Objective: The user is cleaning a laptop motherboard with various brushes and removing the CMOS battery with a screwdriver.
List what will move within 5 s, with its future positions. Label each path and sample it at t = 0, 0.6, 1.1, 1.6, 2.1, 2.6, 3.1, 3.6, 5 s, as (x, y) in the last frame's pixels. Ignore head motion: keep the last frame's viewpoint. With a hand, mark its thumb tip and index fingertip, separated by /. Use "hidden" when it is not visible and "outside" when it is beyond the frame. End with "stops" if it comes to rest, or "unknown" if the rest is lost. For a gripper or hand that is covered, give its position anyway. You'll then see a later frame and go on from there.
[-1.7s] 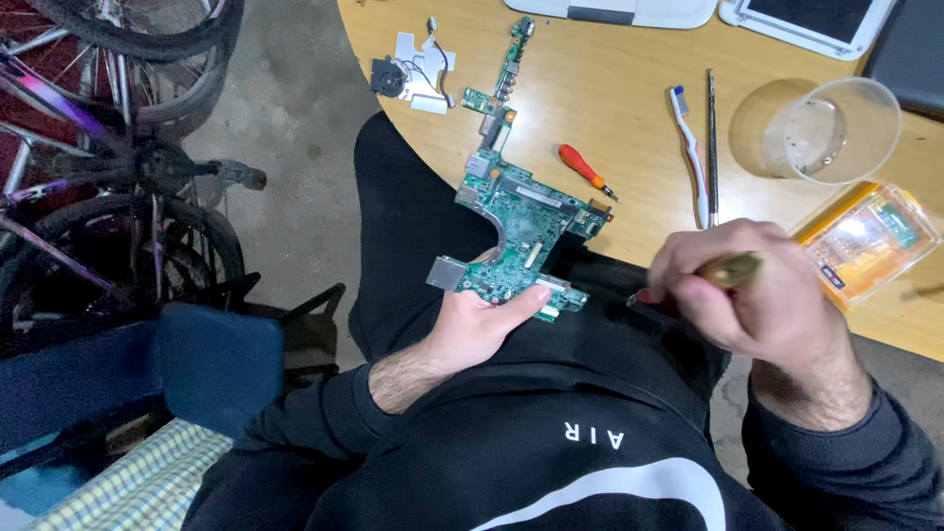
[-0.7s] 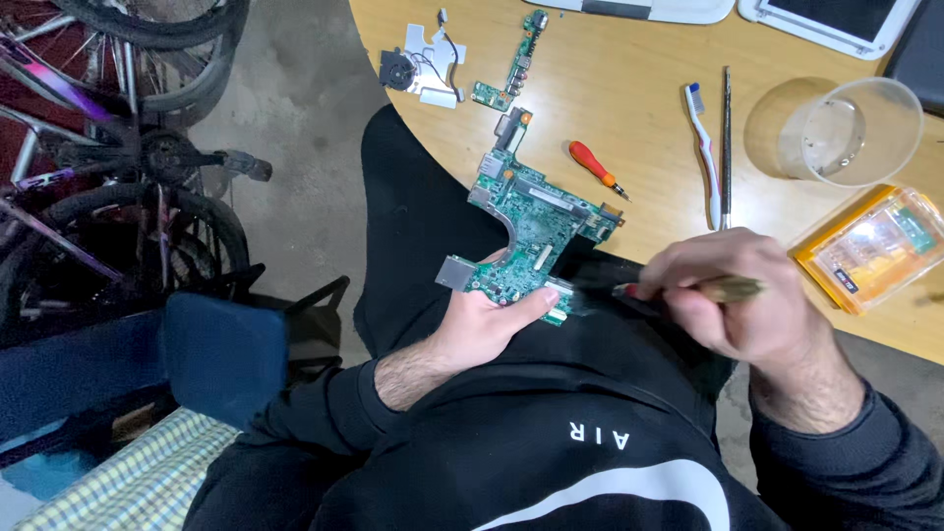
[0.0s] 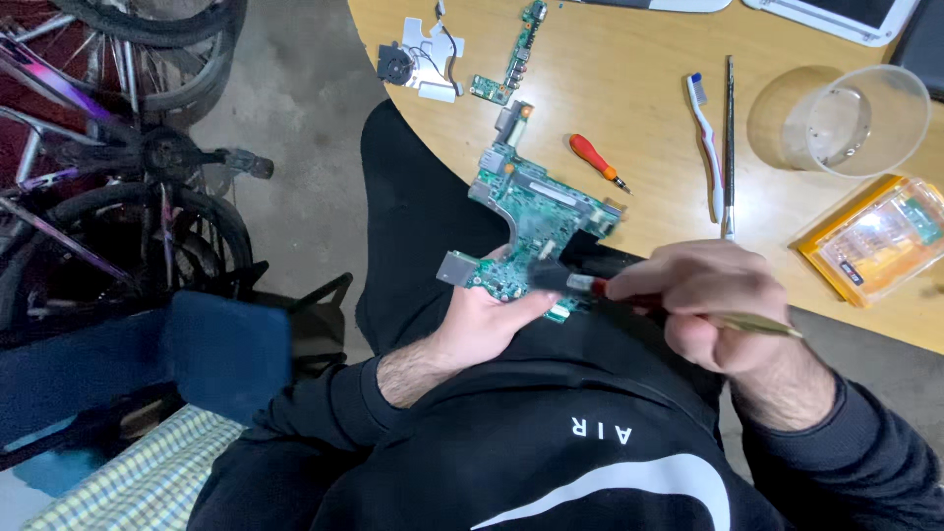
green laptop motherboard: (538, 221) (528, 224) (540, 221) (540, 218) (563, 224) (568, 216) (590, 198) (577, 207) (545, 179)
wide red-handled paintbrush: (642, 298) (770, 287) (794, 190) (780, 175) stops
long thin black brush: (729, 145) (729, 145) (729, 145) (729, 145) (729, 145) (729, 145) (729, 145) (729, 145) (753, 137)
left hand: (558, 296)/(557, 272) (546, 292)/(547, 264) (555, 290)/(559, 280) (556, 288)/(564, 277) (562, 296)/(565, 263) (521, 237)/(532, 211) (551, 266)/(539, 273) (560, 286)/(561, 253) (535, 255)/(511, 289)
right hand: (695, 329)/(698, 313) (751, 268)/(714, 283) (770, 236)/(771, 217) (735, 203)/(733, 191) (677, 216)/(657, 183) (620, 227)/(620, 192) (649, 208)/(644, 175) (630, 245)/(643, 207) (755, 174)/(767, 181)

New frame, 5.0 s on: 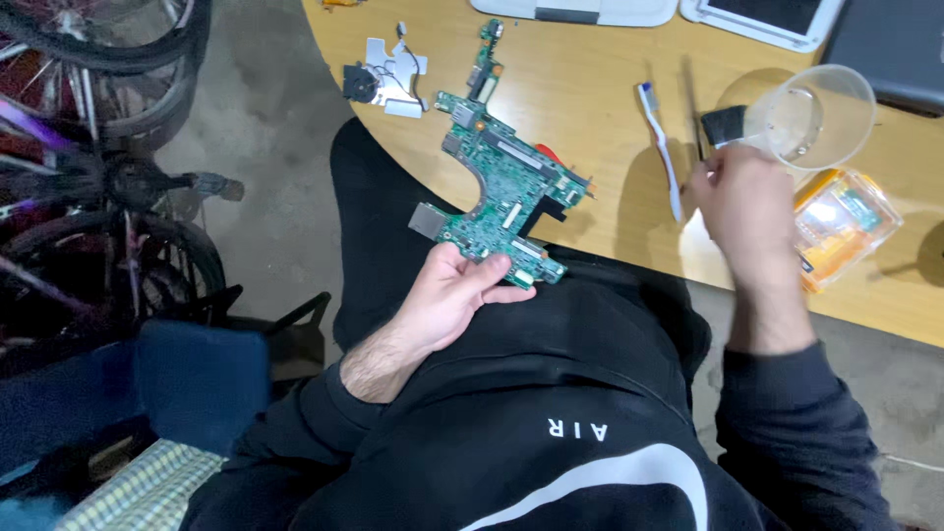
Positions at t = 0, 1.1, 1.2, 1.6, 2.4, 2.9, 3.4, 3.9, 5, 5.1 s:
green laptop motherboard: (506, 184) (527, 208) (527, 209) (526, 208) (521, 201) (525, 208) (525, 207) (525, 205) stops
long thin black brush: (699, 136) (660, 200) (667, 209) (665, 218) (696, 227) (668, 232) (676, 237) (681, 234) stops
left hand: (502, 259)/(481, 294) (522, 281)/(533, 269) (522, 279)/(534, 261) (520, 278)/(533, 270) (510, 275)/(520, 266) (522, 274)/(527, 282) (522, 274)/(520, 289) (513, 278)/(521, 275) (520, 277)/(529, 270) (521, 274)/(529, 271)
right hand: (705, 170)/(716, 176) (572, 263)/(584, 247) (570, 266)/(583, 248) (573, 266)/(589, 249) (607, 263)/(617, 250) (567, 278)/(583, 264) (565, 277)/(578, 261) (598, 269)/(612, 253) (563, 273)/(586, 259) (562, 275)/(583, 261)

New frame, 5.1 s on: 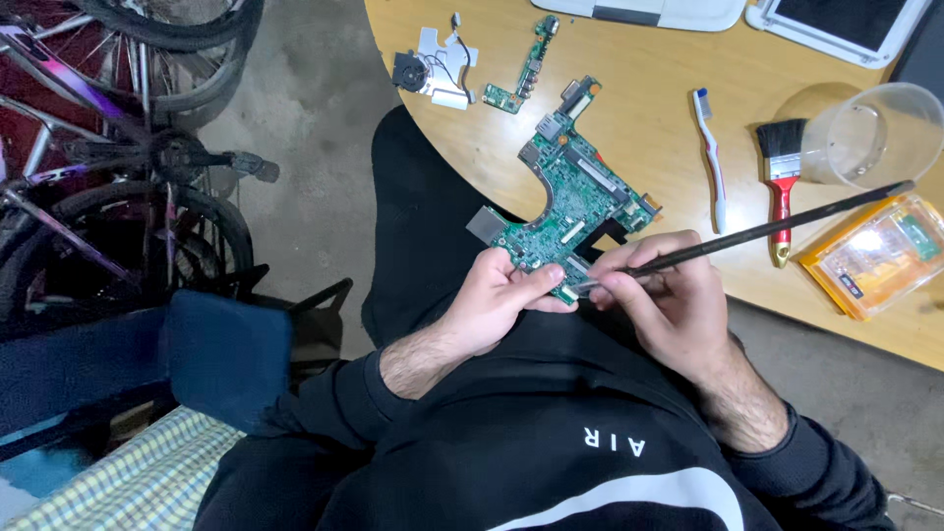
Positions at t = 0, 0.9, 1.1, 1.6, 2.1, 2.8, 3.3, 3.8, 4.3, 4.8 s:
green laptop motherboard: (571, 199) (571, 207) (574, 212) (572, 203) (657, 260) (618, 283) (623, 288) (629, 296) (634, 300) (629, 304)
long thin black brush: (737, 237) (736, 243) (728, 239) (828, 239) (895, 184) (883, 239) (771, 120) (759, 89) (706, 70) (709, 79)
left hand: (560, 275)/(567, 273) (567, 275)/(570, 275) (561, 282)/(567, 273) (546, 260)/(562, 258) (585, 297)/(597, 266) (572, 260)/(576, 242) (569, 246)/(572, 224) (584, 257)/(595, 243) (590, 260)/(596, 244) (585, 265)/(591, 252)
right hand: (606, 277)/(629, 264) (607, 282)/(627, 266) (608, 279)/(625, 268) (741, 246)/(745, 232) (733, 208)/(782, 226) (935, 218)/(868, 247) (650, 185)/(669, 153) (650, 178)/(643, 179) (599, 192)/(603, 191) (608, 186)/(610, 199)

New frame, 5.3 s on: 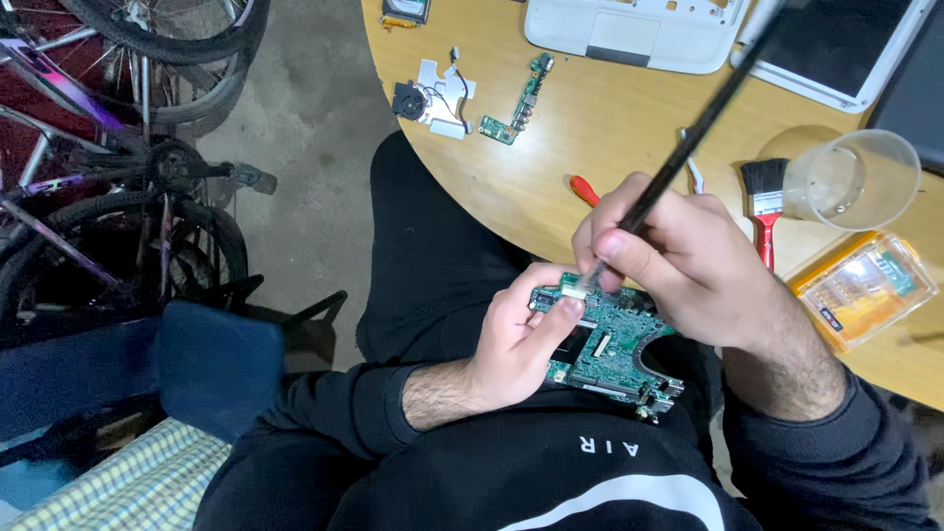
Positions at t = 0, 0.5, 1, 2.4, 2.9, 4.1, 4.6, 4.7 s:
green laptop motherboard: (617, 339) (614, 339) (613, 338) (636, 300) (668, 242) (638, 196) (560, 210) (564, 217)
long thin black brush: (690, 140) (715, 135) (694, 163) (825, 141) (934, 185) (866, 204) (772, 208) (796, 212)
left hand: (577, 303)/(585, 286) (573, 301)/(580, 286) (573, 298)/(581, 285) (623, 247)/(611, 243) (665, 248)/(645, 197) (566, 303)/(536, 240) (626, 301)/(653, 256) (616, 282)/(622, 262)
right hand: (599, 240)/(600, 249) (605, 247)/(586, 257) (598, 242)/(594, 266) (686, 267)/(770, 258) (687, 256)/(747, 289) (690, 256)/(734, 274) (619, 283)/(678, 294) (619, 303)/(680, 308)

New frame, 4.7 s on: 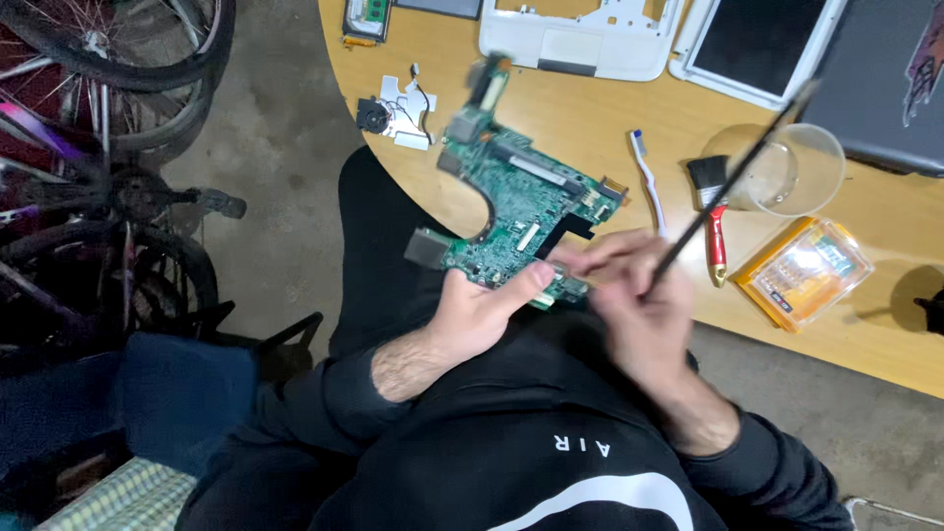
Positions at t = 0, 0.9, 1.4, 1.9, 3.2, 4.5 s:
green laptop motherboard: (516, 207) (492, 254) (494, 253) (493, 251) (567, 281) (561, 301)
long thin black brush: (723, 192) (687, 253) (682, 273) (690, 258) (721, 187) (715, 218)
left hand: (567, 265)/(573, 246) (525, 334)/(525, 299) (525, 326)/(525, 297) (524, 323)/(530, 298) (530, 341)/(542, 347) (507, 267)/(524, 243)
right hand: (575, 288)/(631, 289) (561, 313)/(570, 308) (560, 321)/(568, 310) (567, 320)/(577, 311) (657, 233)/(681, 230) (657, 245)/(659, 235)

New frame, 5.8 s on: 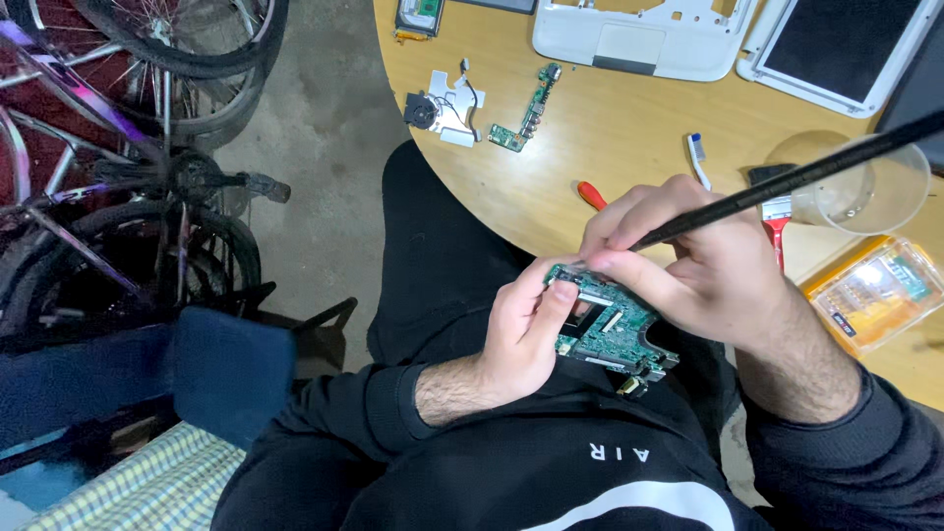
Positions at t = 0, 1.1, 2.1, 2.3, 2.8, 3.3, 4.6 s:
green laptop motherboard: (619, 319) (617, 317) (614, 306) (613, 299) (619, 279) (617, 272) (603, 306)
long thin black brush: (767, 189) (754, 215) (765, 236) (829, 235) (733, 382) (718, 408) (762, 256)
left hand: (566, 285)/(589, 265) (561, 280)/(585, 262) (590, 295)/(598, 277) (582, 287)/(583, 255) (568, 292)/(577, 240) (564, 293)/(571, 243) (530, 283)/(575, 269)
right hand: (593, 258)/(613, 244) (596, 264)/(611, 250) (632, 301)/(648, 290) (780, 236)/(779, 241) (585, 310)/(621, 324) (584, 322)/(611, 346) (666, 238)/(642, 242)

